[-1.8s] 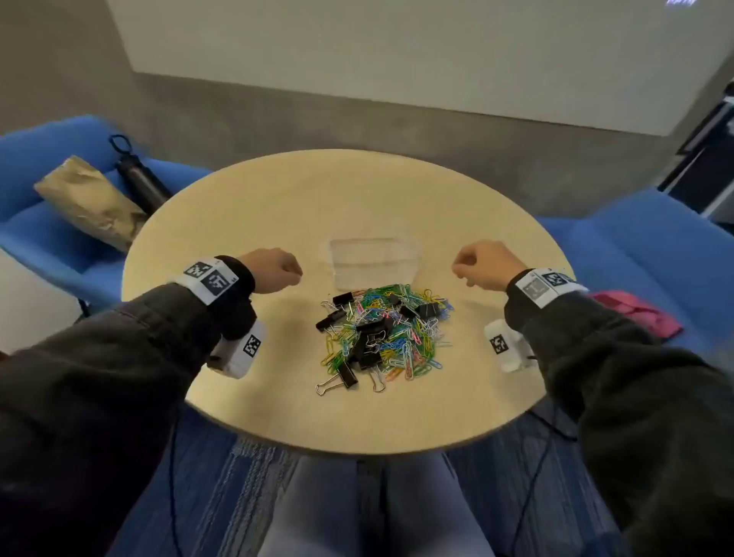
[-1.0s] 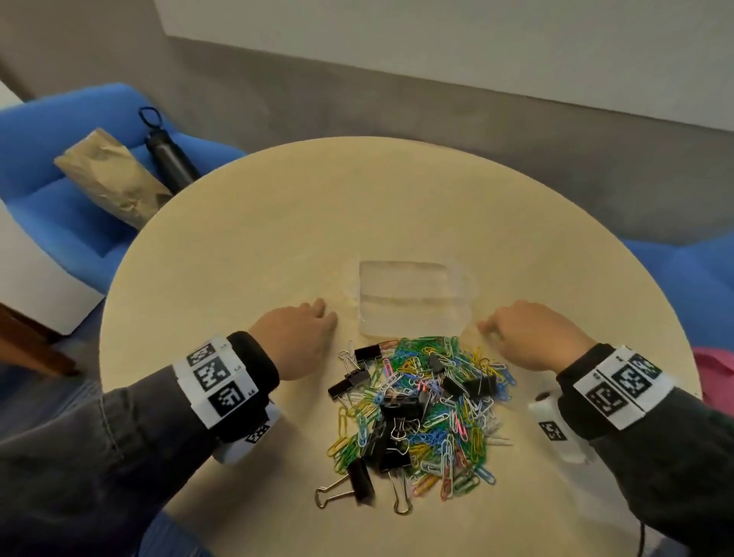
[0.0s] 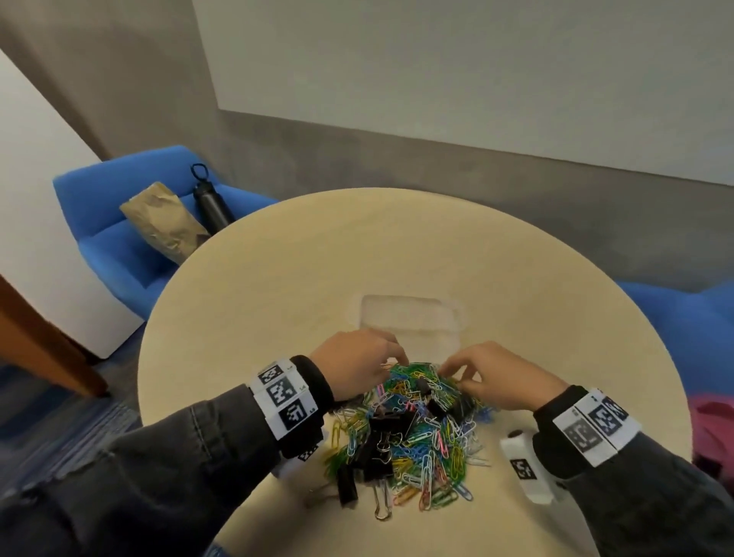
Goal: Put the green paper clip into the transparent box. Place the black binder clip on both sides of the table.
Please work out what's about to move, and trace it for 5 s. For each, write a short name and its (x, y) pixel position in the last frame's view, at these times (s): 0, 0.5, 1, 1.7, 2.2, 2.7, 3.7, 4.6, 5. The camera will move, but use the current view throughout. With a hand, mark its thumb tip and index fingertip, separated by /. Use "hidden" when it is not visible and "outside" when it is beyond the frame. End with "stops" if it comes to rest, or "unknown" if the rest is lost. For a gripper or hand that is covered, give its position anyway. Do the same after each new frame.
few green and blue paper clips: hidden hidden hidden (404, 313) (363, 359) stops
large black binder clip: (462, 408) (462, 408) (462, 408) (462, 408) (462, 408) (462, 408) (462, 408) (499, 368) (499, 367)
black binder clip: hidden hidden hidden hidden hidden hidden (384, 426) (395, 397) (304, 352)
left hand: (393, 369)/(410, 361) (399, 400)/(412, 363) (394, 371)/(403, 368) (397, 317)/(405, 315) (383, 319)/(393, 320) (376, 346)/(393, 332) (364, 359)/(379, 362) (403, 395)/(405, 391) (313, 344)/(310, 339)
right hand: (462, 379)/(436, 375) (439, 395)/(417, 358) (446, 382)/(434, 381) (431, 323)/(421, 325) (437, 347)/(423, 337) (442, 361)/(425, 344) (468, 405)/(448, 390) (506, 354)/(498, 351) (437, 418)/(435, 402)

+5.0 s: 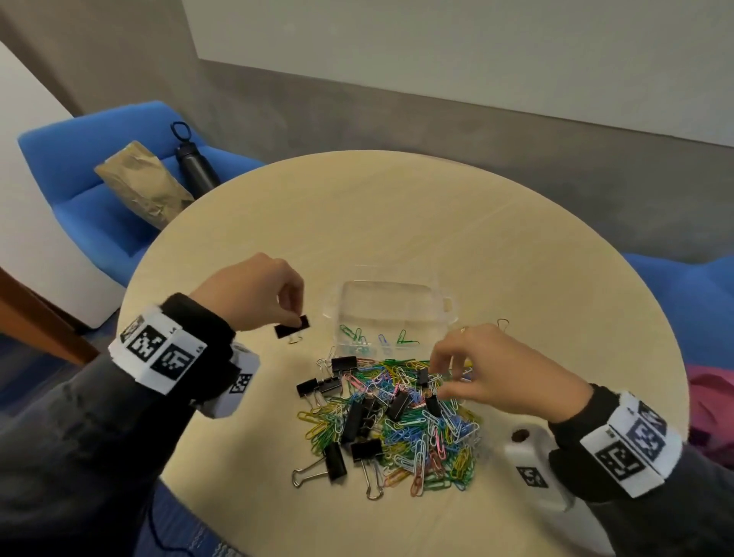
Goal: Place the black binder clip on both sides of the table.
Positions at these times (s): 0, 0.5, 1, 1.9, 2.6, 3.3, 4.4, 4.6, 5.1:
small black binder clip: (432, 405) (444, 376) (529, 376) hidden hidden (526, 377) stops
small black binder clip: (307, 388) (307, 388) (317, 384) hidden (294, 377) stops
small black binder clip: (330, 386) (330, 386) (330, 386) hidden (314, 346) hidden (318, 350) stops
black binder clip: (344, 364) (344, 364) (344, 364) (344, 364) (344, 364) hidden (310, 327) (276, 320) (305, 301)
small black binder clip: (422, 377) (422, 377) (422, 377) (422, 376) (420, 383) (530, 343) (519, 358) stops
black binder clip: (398, 404) (398, 404) (398, 404) (398, 404) (398, 404) (398, 404) (398, 404) (398, 404) (402, 390)
left hand: (301, 319)/(297, 314) (311, 338)/(308, 315) (311, 397)/(310, 367) (348, 395)/(316, 369) (304, 332)/(303, 339) (337, 346)/(387, 357) (313, 331)/(327, 322) (277, 326)/(284, 327) (304, 321)/(313, 286)
right hand: (431, 396)/(429, 380) (440, 383)/(441, 378) (531, 371)/(527, 361) (421, 379)/(403, 368) (410, 393)/(413, 376) (531, 355)/(527, 346) (450, 376)/(448, 360) (393, 415)/(392, 390) (394, 393)/(398, 383)

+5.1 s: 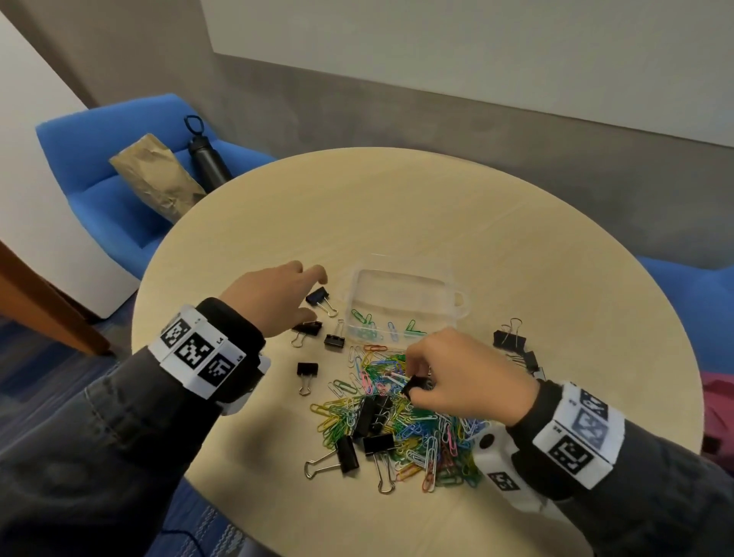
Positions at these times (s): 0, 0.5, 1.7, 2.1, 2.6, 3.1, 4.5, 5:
black binder clip: (415, 385) (475, 348) hidden hidden hidden hidden (550, 400) (550, 400)
large black binder clip: (381, 413) hidden (455, 333) (441, 337) (480, 319) (494, 313) stops
large black binder clip: (365, 418) (373, 411) (423, 364) (419, 359) (413, 360) (428, 360) (488, 321) (479, 321)
left hand: (318, 314)/(327, 279) (368, 450)/(401, 398) (428, 370)/(430, 355) (427, 355)/(430, 346) (413, 352)/(416, 350) (429, 342)/(424, 351) (394, 372)/(398, 364) (360, 486)/(366, 416)
right hand: (408, 387)/(411, 379) (482, 346)/(469, 348) (468, 332)/(440, 327) (457, 340)/(433, 325) (492, 316)/(468, 303) (543, 333)/(522, 319) (480, 314)/(478, 306) (451, 387)/(447, 378)

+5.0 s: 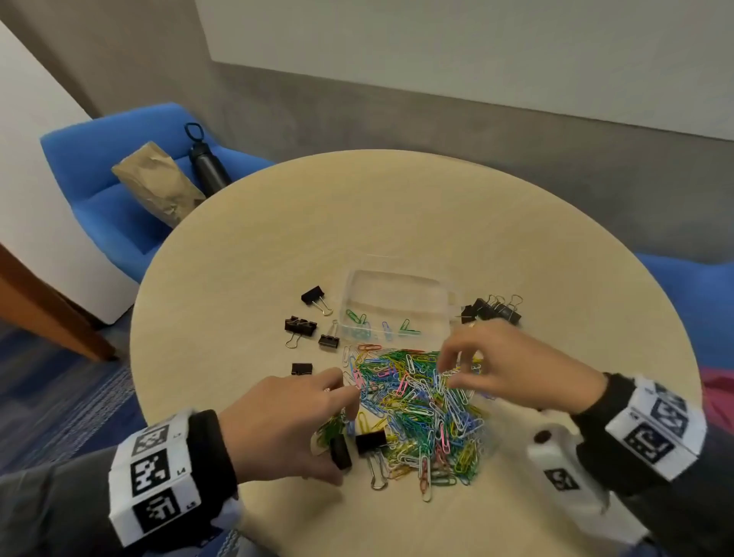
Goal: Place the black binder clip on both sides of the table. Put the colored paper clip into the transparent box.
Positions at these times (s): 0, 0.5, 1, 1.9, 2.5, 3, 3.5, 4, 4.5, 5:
large black binder clip: (339, 453) (343, 436) (288, 382) (285, 362) stops
large black binder clip: (372, 441) (369, 440) (469, 336) (517, 343) stops
bunch of colored paper clips: hidden hidden hidden hidden hidden hidden hidden (436, 376) (425, 309) (412, 326)
bunch of colored paper clips: hidden hidden hidden hidden hidden hidden hidden (392, 378) (386, 371) (391, 317)
left hand: (351, 483)/(357, 415) (351, 447)/(358, 406) (296, 393)/(321, 358) (338, 412)/(375, 359) (356, 382)/(396, 346) (333, 413)/(367, 372) (411, 487)/(418, 350) (396, 393)/(399, 363) (386, 367)/(398, 360) (391, 318)/(402, 318)
right hand: (442, 384)/(438, 376) (372, 440)/(380, 428) (467, 347)/(463, 338) (442, 416)/(441, 350) (437, 424)/(427, 382) (461, 467)/(430, 371) (414, 484)/(410, 357) (432, 387)/(419, 371) (428, 309)/(420, 312) (435, 329)/(423, 324)

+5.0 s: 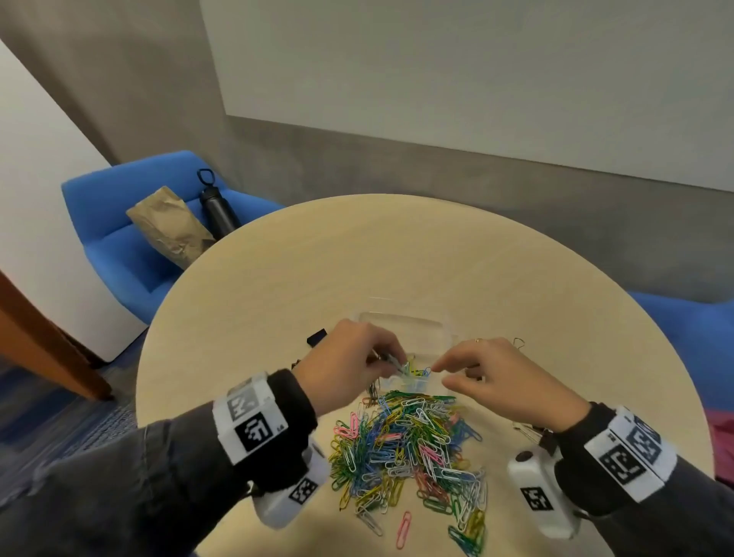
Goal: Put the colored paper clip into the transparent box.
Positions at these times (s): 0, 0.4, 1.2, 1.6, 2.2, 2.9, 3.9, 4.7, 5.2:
bunch of colored paper clips: hidden hidden (434, 418) (438, 355) (430, 366) (430, 366) hidden hidden hidden
bunch of colored paper clips: hidden hidden (384, 431) (378, 421) (388, 356) hidden hidden hidden hidden
bunch of colored paper clips: hidden hidden hidden hidden hidden hidden hidden (455, 448) (444, 348)
bunch of colored paper clips: hidden hidden hidden hidden hidden hidden hidden (393, 433) (388, 417)
left hand: (397, 365)/(407, 364) (399, 341)/(417, 335) (377, 436)/(395, 411) (384, 423)/(390, 413) (395, 359)/(392, 355) (393, 366)/(406, 371) (403, 483)/(422, 399) (396, 447)/(409, 419) (390, 411)/(399, 415)
right hand: (440, 375)/(428, 370) (435, 397)/(423, 388) (431, 427)/(426, 422) (431, 361)/(427, 354) (442, 358)/(433, 355) (443, 459)/(430, 416) (440, 369)/(440, 366) (450, 467)/(451, 451) (439, 347)/(438, 345)

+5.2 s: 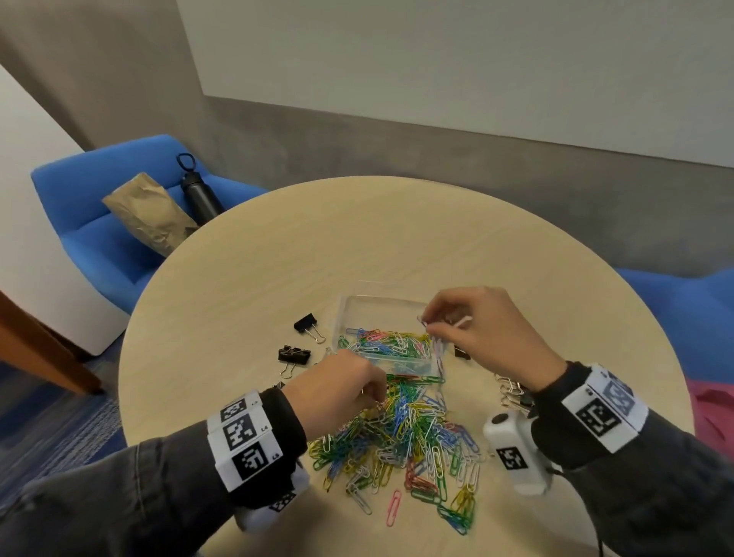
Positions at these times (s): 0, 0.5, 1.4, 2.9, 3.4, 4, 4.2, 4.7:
bunch of colored paper clips: (431, 328) (419, 343) hidden hidden hidden hidden hidden hidden
bunch of colored paper clips: (376, 399) (386, 316) (381, 342) hidden hidden hidden hidden hidden
bunch of colored paper clips: hidden hidden hidden (440, 407) (437, 310) (414, 343) stops
bunch of colored paper clips: hidden hidden hidden (382, 406) (377, 369) (387, 343) stops
left hand: (378, 393)/(388, 397) (384, 307)/(400, 306) (383, 391)/(398, 377) (387, 412)/(393, 399) (394, 381)/(393, 373) (399, 328)/(404, 320) (389, 337)/(398, 321) (361, 398)/(385, 359)
right hand: (426, 327)/(425, 325) (426, 334)/(414, 331) (420, 341)/(417, 345) (429, 418)/(422, 401) (427, 325)/(427, 312) (433, 370)/(429, 365) (445, 383)/(436, 371) (493, 461)/(487, 448)

